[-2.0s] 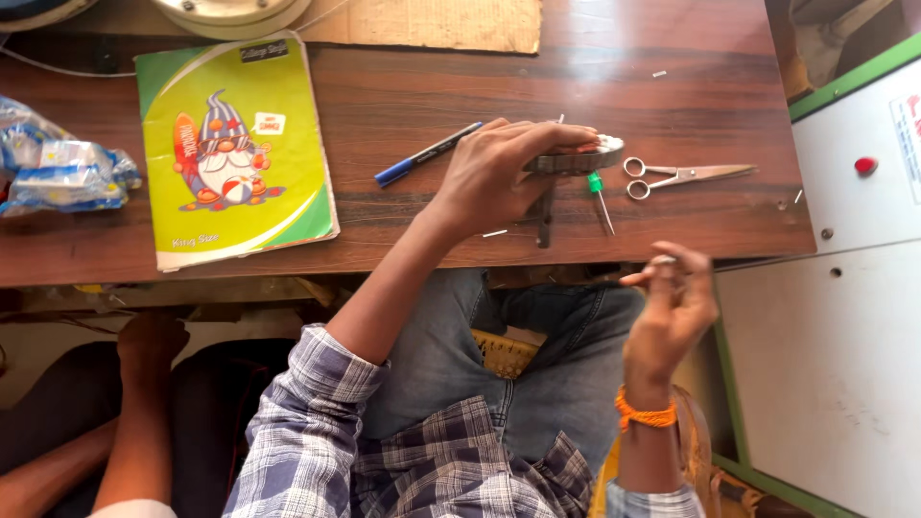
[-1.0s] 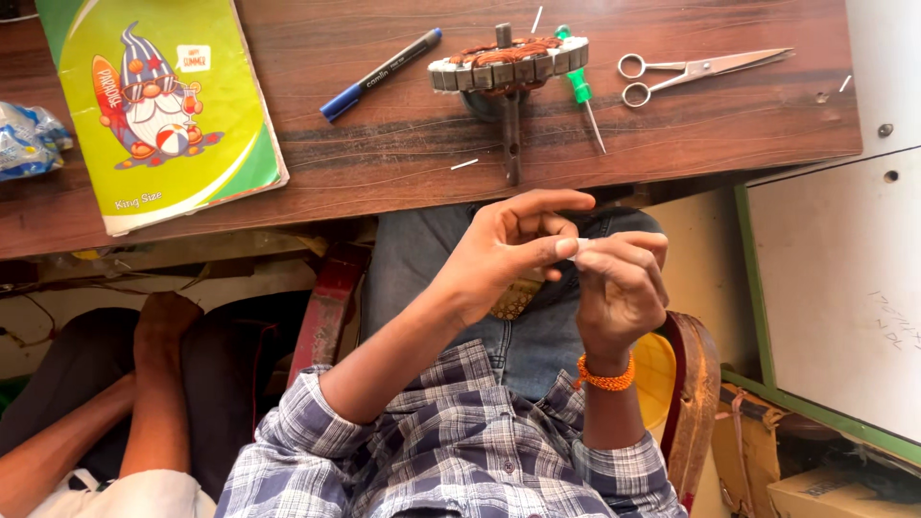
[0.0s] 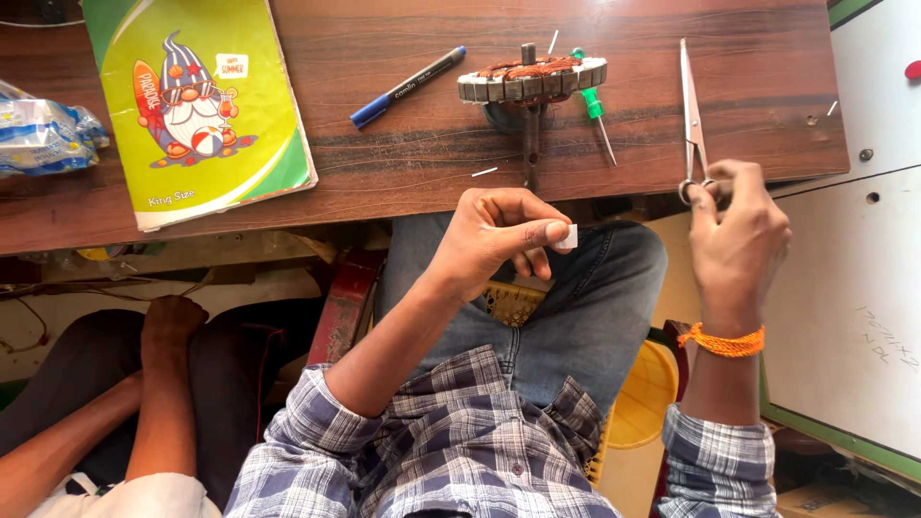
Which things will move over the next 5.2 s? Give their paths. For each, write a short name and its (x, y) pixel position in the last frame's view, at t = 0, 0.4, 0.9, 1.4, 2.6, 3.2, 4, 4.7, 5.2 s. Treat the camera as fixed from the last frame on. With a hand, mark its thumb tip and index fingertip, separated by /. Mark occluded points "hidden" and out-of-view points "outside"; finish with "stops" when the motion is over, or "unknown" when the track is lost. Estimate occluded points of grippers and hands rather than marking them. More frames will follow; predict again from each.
steel scissors: (694, 127) (687, 252) (571, 299) (580, 299) (758, 312) (709, 256) (591, 311) (584, 307) (687, 269)
small white insulation paper piece: (567, 236) (563, 235) (563, 246) (568, 248) (605, 260) (602, 289) (576, 265) (571, 262) (577, 236)
left hand: (557, 225)/(561, 226) (553, 225)/(556, 226) (557, 238)/(556, 237) (563, 241)/(562, 241) (592, 264)/(598, 260) (598, 283)/(600, 274) (572, 256)/(572, 257) (570, 252)/(568, 253) (565, 229)/(573, 237)
right hand: (694, 188)/(718, 170) (607, 297)/(602, 281) (551, 402)/(521, 352) (552, 397)/(528, 352) (619, 285)/(644, 266) (613, 318)/(606, 291) (573, 413)/(550, 366) (569, 400)/(556, 377) (674, 336)/(656, 306)

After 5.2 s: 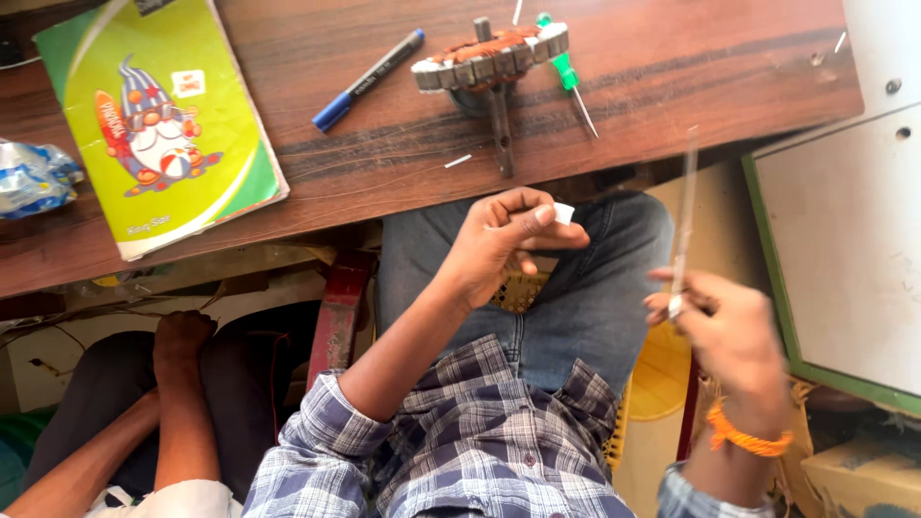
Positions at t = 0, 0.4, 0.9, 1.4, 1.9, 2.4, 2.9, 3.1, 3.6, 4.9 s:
steel scissors: (684, 237) (713, 75) (716, 47) stops
small white insulation paper piece: (563, 213) (581, 231) (571, 224) (592, 232) (584, 252) (570, 255) (571, 257) (592, 260) hidden (555, 281)
left hand: (548, 208)/(559, 214) (566, 222)/(575, 223) (568, 217)/(575, 226) (580, 250)/(592, 217) (576, 265)/(581, 244) (564, 262)/(565, 255) (571, 268)/(568, 251) (550, 266)/(554, 209) (523, 240)/(526, 210) (542, 291)/(544, 278)
right hand: (677, 307)/(658, 277) (713, 147)/(738, 127) (585, 236)/(580, 221) (605, 234)/(604, 219) (592, 252)/(589, 253) (575, 255)/(570, 258) (566, 249)/(555, 238) (585, 256)/(574, 241) (596, 253)/(555, 246) (561, 287)/(548, 265)

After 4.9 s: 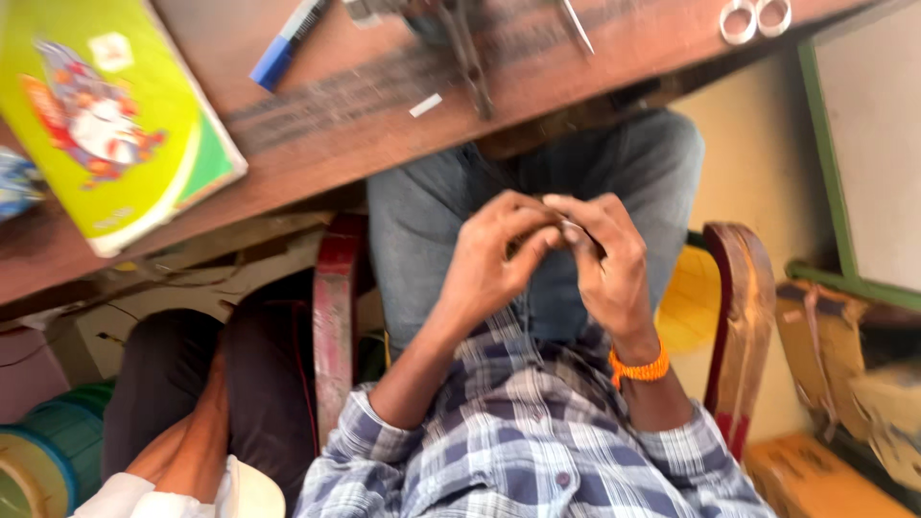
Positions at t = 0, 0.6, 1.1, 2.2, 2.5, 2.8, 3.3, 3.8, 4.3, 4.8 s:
copper-wound fan stator with shaft: (439, 11) (439, 11) outside outside outside outside outside outside outside outside
small white insulation paper piece: (567, 224) (560, 195) (552, 197) (611, 107) outside outside (448, 2) outside outside outside
left hand: (552, 238)/(554, 223) (464, 56)/outside outside outside outside outside outside outside outside outside
right hand: (576, 230)/(559, 207) (560, 194)/(554, 177) (552, 191)/(540, 189) (612, 89)/(631, 85) outside outside outside outside outside outside

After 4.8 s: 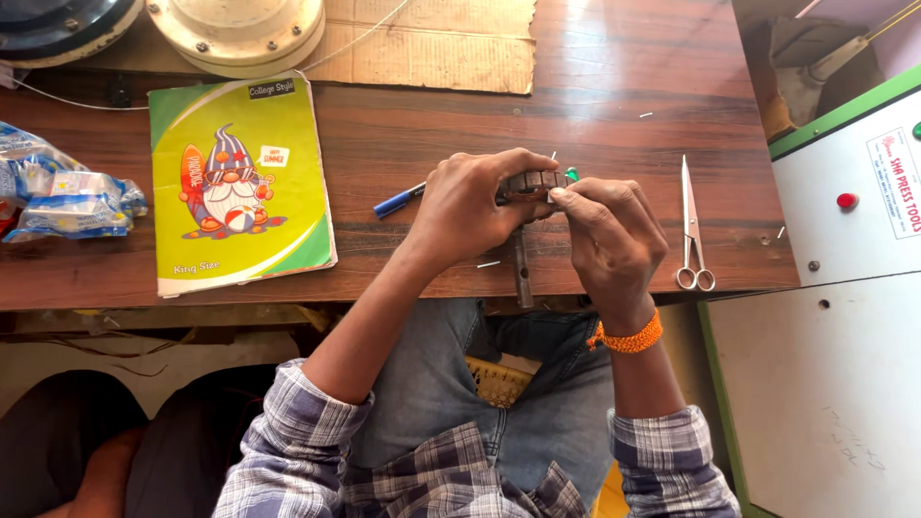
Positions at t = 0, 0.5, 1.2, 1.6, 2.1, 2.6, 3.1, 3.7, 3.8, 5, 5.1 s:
copper-wound fan stator with shaft: (524, 184) (525, 188) (529, 214) (524, 226) (515, 185) (519, 186) (530, 180) (555, 179) (559, 184) (546, 191) (546, 188)
small white insulation paper piece: (551, 197) (550, 195) (551, 229) (548, 236) (536, 188) (537, 188) (557, 176) (580, 177) (580, 179) (578, 196) (575, 193)
left hand: (555, 209)/(554, 170) (549, 210)/(552, 168) (538, 235)/(562, 173) (535, 251)/(552, 188) (529, 198)/(532, 161) (531, 201)/(536, 161) (545, 201)/(548, 145) (539, 201)/(545, 167) (543, 202)/(550, 166) (550, 207)/(559, 169) (550, 206)/(557, 168)
right hand: (568, 198)/(559, 190) (560, 198)/(566, 194) (560, 233)/(568, 228) (554, 241)/(564, 235) (545, 192)/(552, 184) (547, 202)/(546, 186) (568, 182)/(567, 170) (586, 189)/(588, 181) (590, 194)/(591, 187) (584, 198)/(594, 192) (579, 197)/(589, 192)

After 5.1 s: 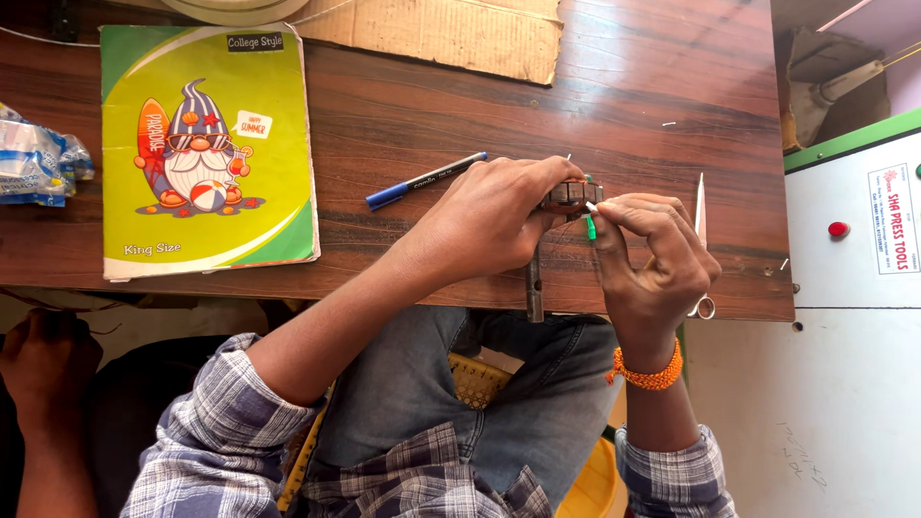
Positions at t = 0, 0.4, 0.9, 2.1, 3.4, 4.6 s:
copper-wound fan stator with shaft: (558, 196) (561, 186) (567, 185) (559, 185) (562, 184) (533, 241)
small white insulation paper piece: (591, 207) (583, 196) (586, 198) (586, 191) hidden (548, 261)
left hand: (561, 215)/(573, 175) (558, 208)/(573, 170) (564, 208)/(575, 168) (571, 202)/(572, 174) (562, 208)/(573, 179) (549, 269)/(537, 217)
right hand: (594, 211)/(607, 209) (587, 205)/(595, 202) (591, 210)/(597, 202) (595, 213)/(596, 191) (592, 210)/(585, 193) (543, 271)/(561, 214)

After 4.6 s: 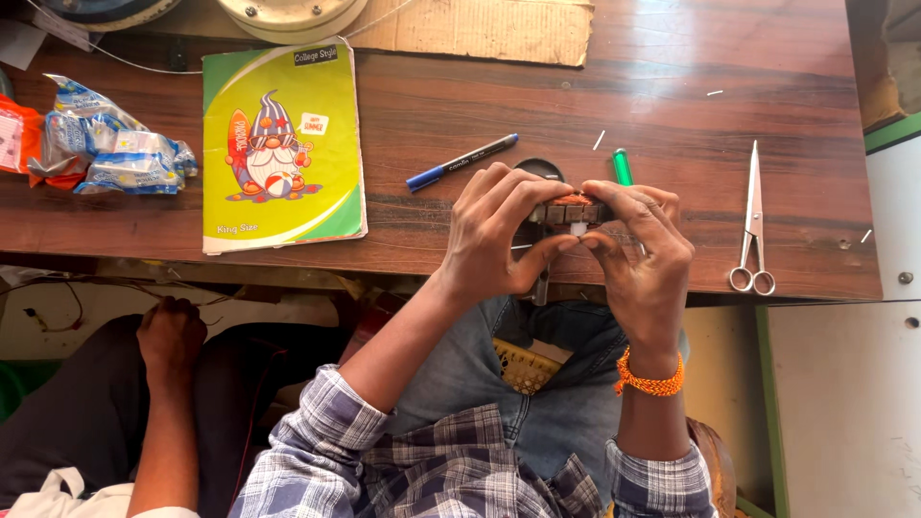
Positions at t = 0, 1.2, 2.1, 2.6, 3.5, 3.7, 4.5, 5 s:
copper-wound fan stator with shaft: (561, 210) (563, 223) (564, 209) (560, 176) (570, 192) (574, 192) (567, 195) (565, 198)
green-handled screwdriver: (625, 177) (625, 177) (625, 177) (624, 199) (688, 185) (715, 204) (753, 225) (751, 232)
left hand: (579, 238)/(564, 186) (572, 241)/(567, 189) (573, 238)/(559, 188) (554, 207)/(559, 152) (571, 224)/(580, 180) (584, 222)/(582, 172) (587, 228)/(568, 184) (584, 239)/(570, 195)
right hand: (570, 238)/(590, 184) (569, 240)/(588, 192) (609, 231)/(634, 194) (617, 231)/(631, 206) (670, 182)/(687, 172) (737, 190)/(732, 189) (759, 216)/(802, 198) (754, 226)/(788, 212)

